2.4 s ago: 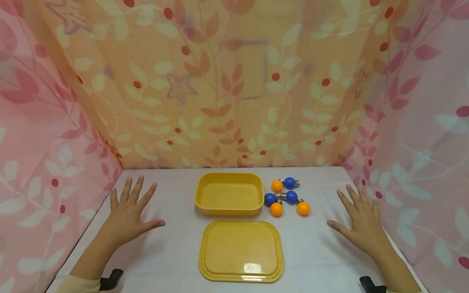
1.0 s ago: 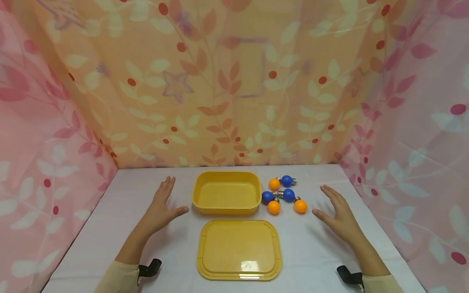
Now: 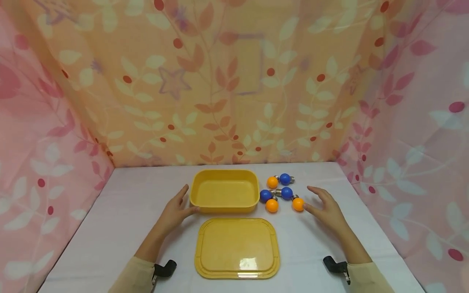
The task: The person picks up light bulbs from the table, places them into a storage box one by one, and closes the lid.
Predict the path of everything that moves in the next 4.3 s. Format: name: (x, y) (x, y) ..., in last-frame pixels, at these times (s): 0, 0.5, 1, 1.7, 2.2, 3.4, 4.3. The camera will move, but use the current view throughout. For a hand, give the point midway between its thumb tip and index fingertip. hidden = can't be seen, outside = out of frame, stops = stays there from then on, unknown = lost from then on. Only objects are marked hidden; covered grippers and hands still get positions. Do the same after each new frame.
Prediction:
orange light bulb: (298, 204) (298, 204) (298, 204) (299, 203) (300, 199) (273, 168) (241, 164)
right hand: (306, 197) (303, 202) (301, 204) (302, 205) (303, 200) (273, 169) (242, 164)

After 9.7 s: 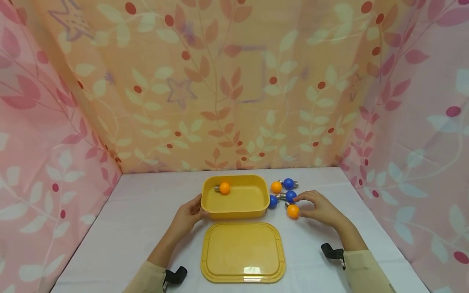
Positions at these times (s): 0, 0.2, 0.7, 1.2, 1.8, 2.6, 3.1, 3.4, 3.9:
orange light bulb: (292, 211) (292, 211) (292, 212) (292, 211) (294, 207) (285, 184) (269, 175) (260, 171) (245, 171)
right hand: (295, 208) (295, 209) (293, 212) (293, 212) (294, 208) (286, 186) (270, 175) (261, 172) (245, 171)

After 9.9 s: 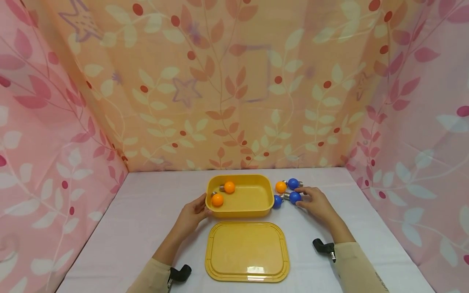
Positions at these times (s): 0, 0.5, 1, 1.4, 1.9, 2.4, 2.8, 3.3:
blue light bulb: (295, 197) (296, 197) (297, 193) (295, 187) (287, 177) (274, 170) (260, 168) (248, 172)
right hand: (296, 198) (297, 197) (298, 193) (296, 187) (287, 178) (273, 169) (261, 167) (248, 171)

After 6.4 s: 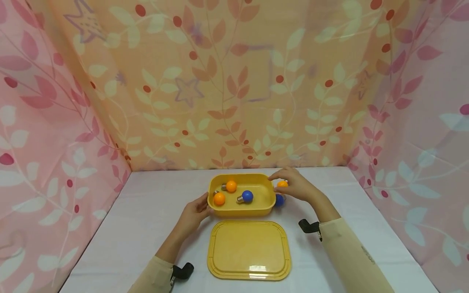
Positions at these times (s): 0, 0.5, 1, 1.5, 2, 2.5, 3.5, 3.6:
blue light bulb: (280, 199) (280, 199) (280, 199) (280, 199) (280, 202) (280, 200) (283, 185) (282, 182)
right hand: (271, 186) (280, 192) (283, 195) (282, 200) (283, 203) (284, 202) (290, 187) (289, 184)

